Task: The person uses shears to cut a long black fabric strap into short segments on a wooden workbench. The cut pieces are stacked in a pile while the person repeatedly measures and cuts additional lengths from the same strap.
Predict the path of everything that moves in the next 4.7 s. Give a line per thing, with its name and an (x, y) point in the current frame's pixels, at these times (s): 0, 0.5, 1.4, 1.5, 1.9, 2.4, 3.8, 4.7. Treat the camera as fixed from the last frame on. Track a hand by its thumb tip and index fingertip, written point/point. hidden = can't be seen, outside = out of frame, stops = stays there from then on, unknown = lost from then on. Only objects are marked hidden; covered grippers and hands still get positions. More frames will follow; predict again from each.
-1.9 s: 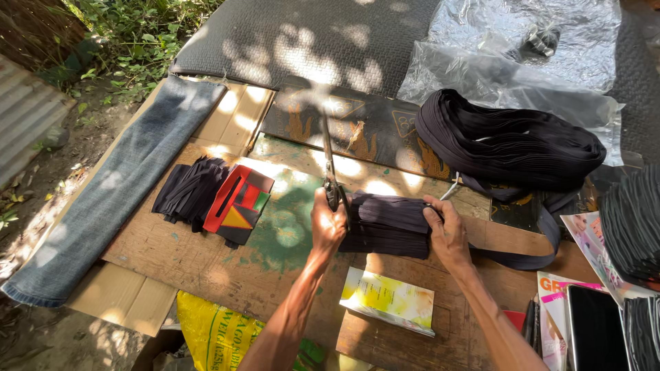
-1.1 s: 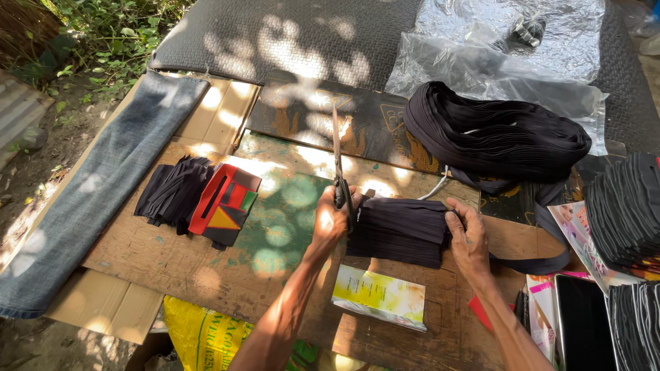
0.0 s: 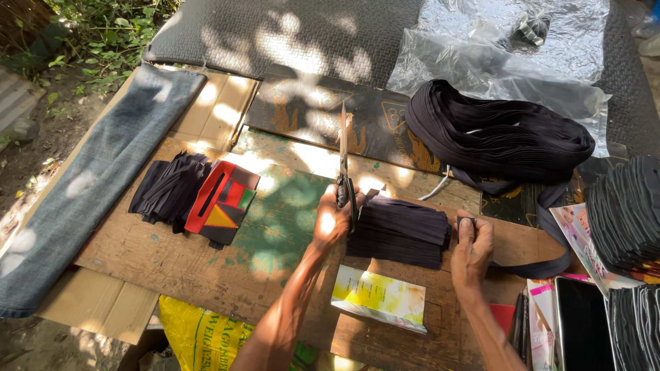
metal shears with black handles: (344, 173) (344, 170) (339, 171) (334, 169) (357, 161) (357, 163) (357, 247) (401, 213)
long black fabric strap: (536, 269) (534, 268) (535, 260) (534, 260) (537, 257) (538, 260) (539, 233) (512, 249)
left hand: (363, 192)/(356, 190) (363, 192)/(354, 188) (360, 184)/(354, 184) (357, 182)/(351, 181) (374, 183)/(364, 183) (369, 187)/(358, 183) (343, 280)/(331, 270) (418, 257)/(403, 244)
right hand: (467, 218)/(463, 217) (462, 216)/(458, 217) (457, 204)/(452, 206) (462, 205)/(457, 207) (460, 206)/(456, 206) (464, 206)/(461, 213) (464, 248)/(462, 240) (428, 283)/(426, 251)

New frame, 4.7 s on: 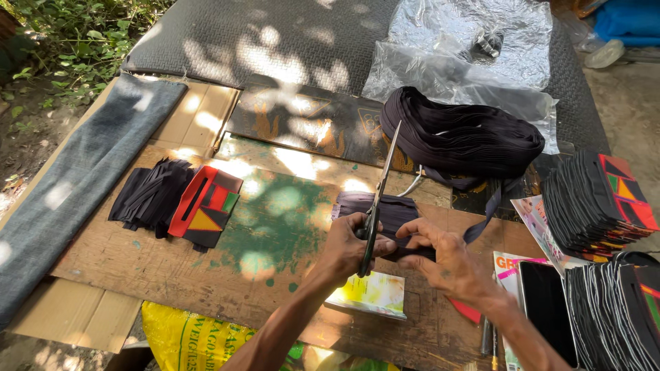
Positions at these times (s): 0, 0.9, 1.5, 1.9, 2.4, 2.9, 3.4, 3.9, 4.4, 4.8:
metal shears with black handles: (376, 204) (356, 184) (262, 206) (232, 222) (236, 207) (348, 216) (278, 229) (325, 204) (347, 214) (345, 215)
long black fabric strap: (474, 231) (476, 170) (449, 131) (425, 137) (433, 215) (466, 219) (556, 333) (389, 258) (389, 272) (392, 245)
left hand: (393, 243)/(380, 233) (381, 208)/(368, 206) (284, 228)/(274, 223) (257, 241)/(246, 242) (267, 234)/(258, 233) (362, 280)/(353, 263) (274, 255)/(256, 247) (339, 236)/(334, 240) (362, 250)/(353, 245) (365, 244)/(354, 245)
right hand: (403, 268)/(401, 239) (560, 127)/(559, 129) (556, 77)/(557, 61) (486, 133)/(482, 105) (472, 168)/(476, 119) (373, 272)/(382, 230) (569, 255)/(543, 235) (415, 262)/(418, 288) (382, 286)/(403, 248) (403, 265)/(398, 263)

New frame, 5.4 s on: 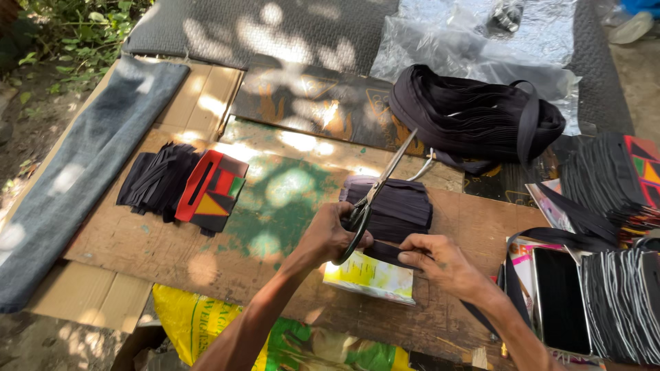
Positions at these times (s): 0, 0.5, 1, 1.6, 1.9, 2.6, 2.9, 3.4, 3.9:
metal shears with black handles: (371, 194) (345, 205) (345, 208) (345, 208) (324, 197) (399, 315) (400, 309) (401, 305) (305, 261)
long black fabric strap: (387, 253) (384, 258) (387, 258) (390, 258) (387, 253) (467, 295) (467, 295) (467, 296) (494, 306)
left hand: (369, 239)/(356, 231) (332, 234)/(325, 225) (330, 236)/(329, 227) (334, 240)/(331, 227) (335, 226)/(328, 225) outside/(402, 355) outside/(403, 347) (406, 356)/(402, 347) (303, 297)/(294, 281)
right hand: (403, 260)/(403, 263) (418, 263)/(423, 263) (422, 264)/(426, 263) (422, 264)/(428, 264) (417, 260)/(417, 259) (425, 251)/(424, 249) (425, 252)/(423, 250) (424, 252)/(423, 250) (444, 255)/(463, 215)

